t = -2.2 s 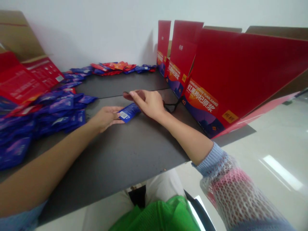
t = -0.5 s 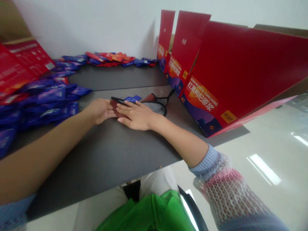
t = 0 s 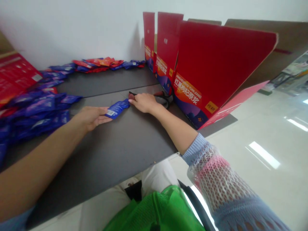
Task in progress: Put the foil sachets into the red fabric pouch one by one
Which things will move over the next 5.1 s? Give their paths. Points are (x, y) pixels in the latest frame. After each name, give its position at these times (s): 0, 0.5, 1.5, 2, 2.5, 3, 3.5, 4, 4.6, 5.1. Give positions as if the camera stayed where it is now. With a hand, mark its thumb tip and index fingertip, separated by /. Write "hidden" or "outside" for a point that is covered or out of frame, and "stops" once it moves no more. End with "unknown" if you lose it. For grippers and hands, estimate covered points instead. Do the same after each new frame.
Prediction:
blue foil sachet: (117, 108) (112, 104) (113, 112) (122, 110) (122, 103) (122, 107) (121, 111) (116, 103) (119, 114) (115, 117)
dark red fabric pouch with black trim: (153, 100) (134, 85) (131, 105) (152, 100) (128, 109) (132, 113) (139, 103) (126, 110) (145, 96) (133, 106)
left hand: (107, 113)/(110, 109) (112, 111)/(105, 113) (118, 121)/(124, 123) (117, 122)/(119, 125) (117, 121)/(119, 120) (124, 122)/(125, 125) (121, 122)/(123, 124) (122, 123)/(125, 122) (121, 127)/(122, 126) (122, 126)/(126, 122)
right hand: (128, 99)/(135, 101) (126, 85)/(128, 80) (114, 111)/(115, 109) (128, 96)/(133, 97) (109, 114)/(113, 115) (109, 107)/(124, 112) (121, 93)/(130, 96) (110, 117)/(109, 118) (131, 96)/(131, 95) (116, 117)/(113, 112)

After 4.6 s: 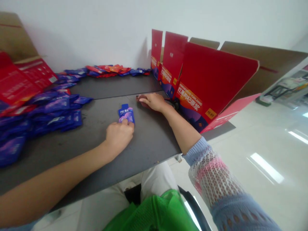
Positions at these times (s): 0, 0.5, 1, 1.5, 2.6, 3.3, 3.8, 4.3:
dark red fabric pouch with black trim: (150, 101) (139, 110) (141, 105) (147, 104) (153, 104) (150, 110) stops
left hand: (127, 128)/(127, 127) (128, 127)/(131, 124) (127, 126)/(129, 123) (125, 121)/(128, 120) (63, 95)/(56, 94) (109, 79)/(101, 77) (116, 70)/(104, 61) (117, 76)/(112, 74)
right hand: (138, 100)/(138, 99) (123, 119)/(121, 114) (131, 102)/(130, 104) (129, 108)/(138, 108) (134, 107)/(140, 107) (129, 110)/(131, 106) stops

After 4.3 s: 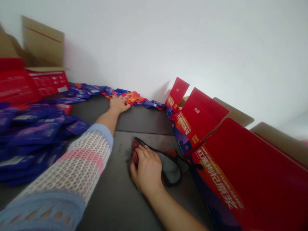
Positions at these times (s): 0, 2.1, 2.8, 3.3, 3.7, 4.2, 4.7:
dark red fabric pouch with black trim: (158, 162) (159, 157) (155, 161) (141, 172) (143, 169) (154, 160) (139, 176)
red foil sachet: hidden (115, 139) (121, 162) (131, 156) (138, 157) (123, 166) (120, 165)
small bunch of blue and orange sachets: (123, 98) (138, 123) stops
left hand: (131, 105)/(127, 100) (110, 144)/(114, 136) (121, 165)/(132, 155) (118, 168)/(127, 162) (116, 170)/(126, 165) (120, 165)/(128, 162) (117, 161)/(124, 158)
right hand: (133, 160)/(134, 149) (148, 149)/(147, 141) (130, 156)/(132, 146) (124, 171)/(125, 164) (114, 182)/(114, 164) (133, 158)/(136, 154) (122, 172)/(126, 164)

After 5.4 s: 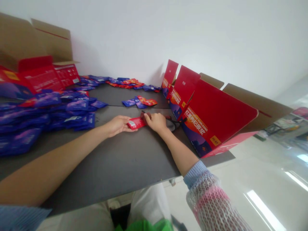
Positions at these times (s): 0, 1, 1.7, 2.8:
dark red fabric pouch with black trim: (159, 121) (157, 123) (146, 124) (144, 126)
red foil sachet: (136, 123) (133, 122) (139, 117) (137, 118)
right hand: (144, 115)/(149, 121) (140, 118)/(145, 122) (127, 131)/(126, 118) (130, 127)/(128, 122)

